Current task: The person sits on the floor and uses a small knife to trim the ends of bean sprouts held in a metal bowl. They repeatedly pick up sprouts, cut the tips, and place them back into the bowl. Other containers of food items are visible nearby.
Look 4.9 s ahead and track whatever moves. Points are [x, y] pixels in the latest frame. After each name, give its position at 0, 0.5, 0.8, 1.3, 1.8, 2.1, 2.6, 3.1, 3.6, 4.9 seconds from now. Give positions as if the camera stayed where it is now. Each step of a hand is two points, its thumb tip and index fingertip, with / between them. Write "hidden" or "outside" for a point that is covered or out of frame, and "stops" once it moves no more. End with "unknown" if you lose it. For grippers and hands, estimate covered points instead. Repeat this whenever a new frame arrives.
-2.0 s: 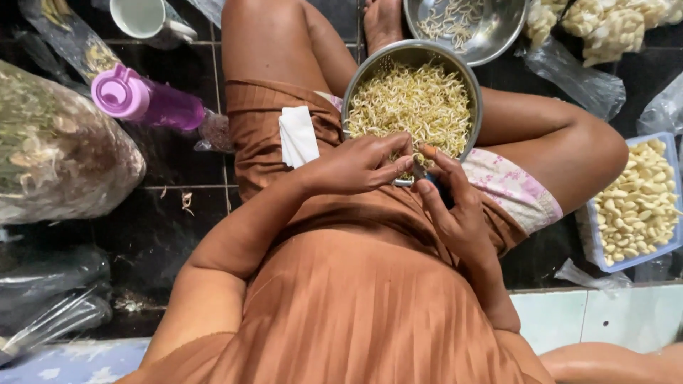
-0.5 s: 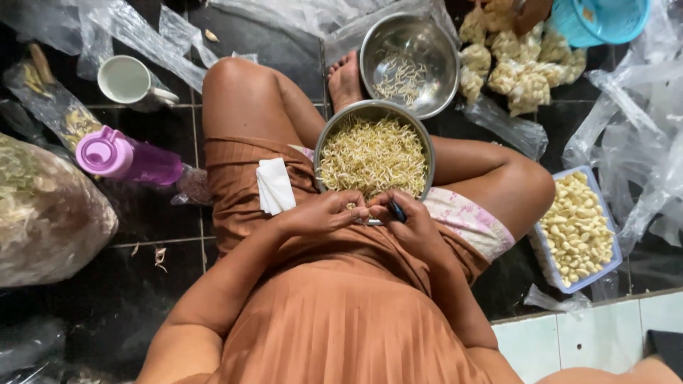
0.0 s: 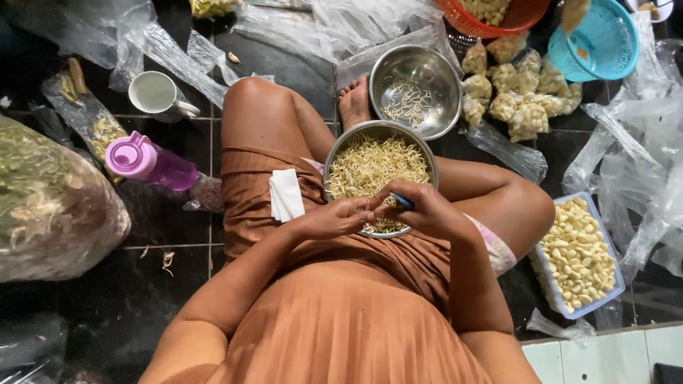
blue-handled utility knife: [402, 201] [421, 186] [412, 191] [464, 127] [407, 154] [418, 156] [450, 207] [448, 208] [426, 226] [393, 215]
single bean sprout: hidden hidden hidden hidden hidden hidden [431, 192] [437, 194] [390, 222] [384, 209]
left hand: [373, 214]/[371, 222] [376, 214]/[375, 223] [371, 207]/[372, 217] [370, 228]/[376, 238] [370, 232]/[376, 241] [370, 233]/[376, 240] [370, 233]/[374, 240] [371, 235]/[374, 241] [376, 224]/[380, 232] [383, 209]/[380, 215]
right hand: [379, 212]/[376, 202] [392, 193]/[390, 185] [383, 203]/[381, 191] [441, 122]/[440, 116] [400, 162]/[399, 150] [404, 161]/[402, 152] [446, 187]/[429, 176] [444, 191]/[441, 181] [396, 220]/[398, 210] [391, 224]/[386, 197]

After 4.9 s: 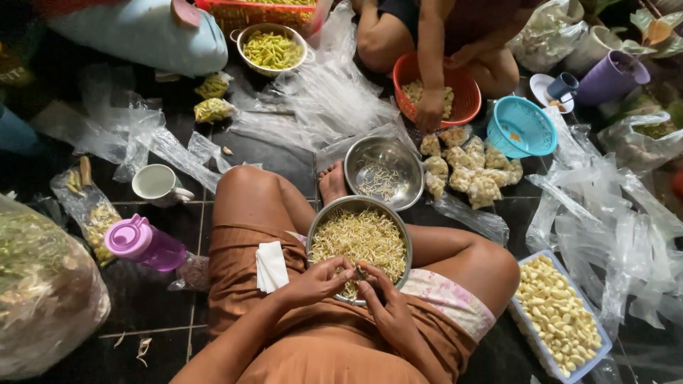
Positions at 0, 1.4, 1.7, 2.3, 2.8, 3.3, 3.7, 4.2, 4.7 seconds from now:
blue-handled utility knife: [364, 277] hidden hidden [400, 280] [405, 277] [392, 290] [396, 291] [396, 279] [388, 285]
single bean sprout: [355, 272] hidden hidden hidden hidden hidden hidden hidden [380, 269]
left hand: [354, 272]/[352, 279] [357, 273]/[359, 274] [359, 272]/[355, 277] [370, 276]/[366, 286] [363, 261]/[367, 267] [365, 278]/[361, 278] [367, 280]/[362, 280] [370, 277]/[361, 278] [374, 270]/[376, 268]
right hand: [362, 285]/[357, 261] [377, 276]/[376, 251] [377, 264]/[372, 243] [374, 276]/[374, 279] [374, 279]/[379, 277] [370, 286]/[365, 279] [373, 285]/[370, 280] [377, 278]/[374, 269] [391, 287]/[390, 257]

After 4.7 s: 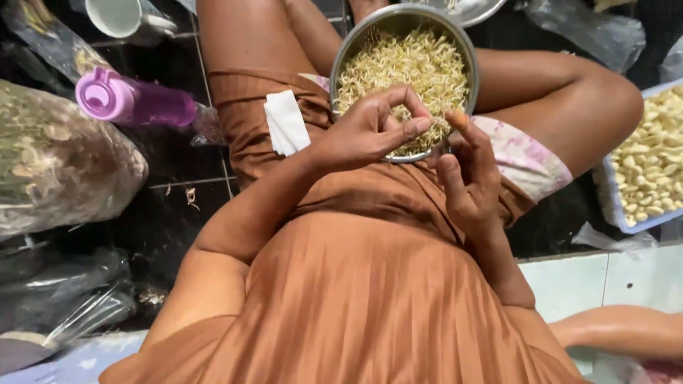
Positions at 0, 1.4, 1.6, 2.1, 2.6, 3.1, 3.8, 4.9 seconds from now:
blue-handled utility knife: [443, 149] [429, 132] [434, 133] [443, 129] [452, 125] outside [446, 47] [479, 100]
single bean sprout: [433, 124] [424, 121] [428, 122] [418, 114] [410, 118] hidden hidden hidden
left hand: [424, 126]/[428, 122] [417, 126]/[421, 126] [419, 126]/[423, 127] [411, 118]/[417, 118] [408, 123]/[413, 125] [407, 163]/[403, 168] [399, 181]/[397, 180] [387, 138]/[390, 134]
right hand: [447, 153]/[452, 106] [429, 143]/[436, 104] [431, 143]/[438, 108] [461, 98]/[467, 57] [409, 124]/[418, 110] outside [416, 44]/[402, 27] [437, 79]/[450, 54]

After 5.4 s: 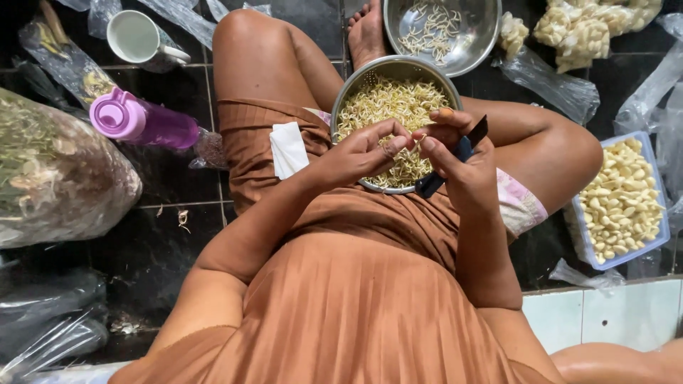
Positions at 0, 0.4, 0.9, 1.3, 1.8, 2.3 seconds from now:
blue-handled utility knife: [454, 158] [459, 164] [435, 166] [432, 164] [426, 161] [456, 175]
single bean sprout: [417, 141] [423, 143] [421, 156] [419, 157] [418, 158] [423, 155]
left hand: [404, 139]/[414, 146] [414, 150]/[418, 149] [418, 152]/[420, 152] [413, 158]/[416, 158] [413, 159]/[415, 159] [416, 153]/[416, 157]
right hand: [425, 140]/[435, 114] [426, 145]/[442, 121] [435, 168]/[432, 136] [429, 170]/[433, 149] [428, 165]/[427, 149] [416, 168]/[423, 139]

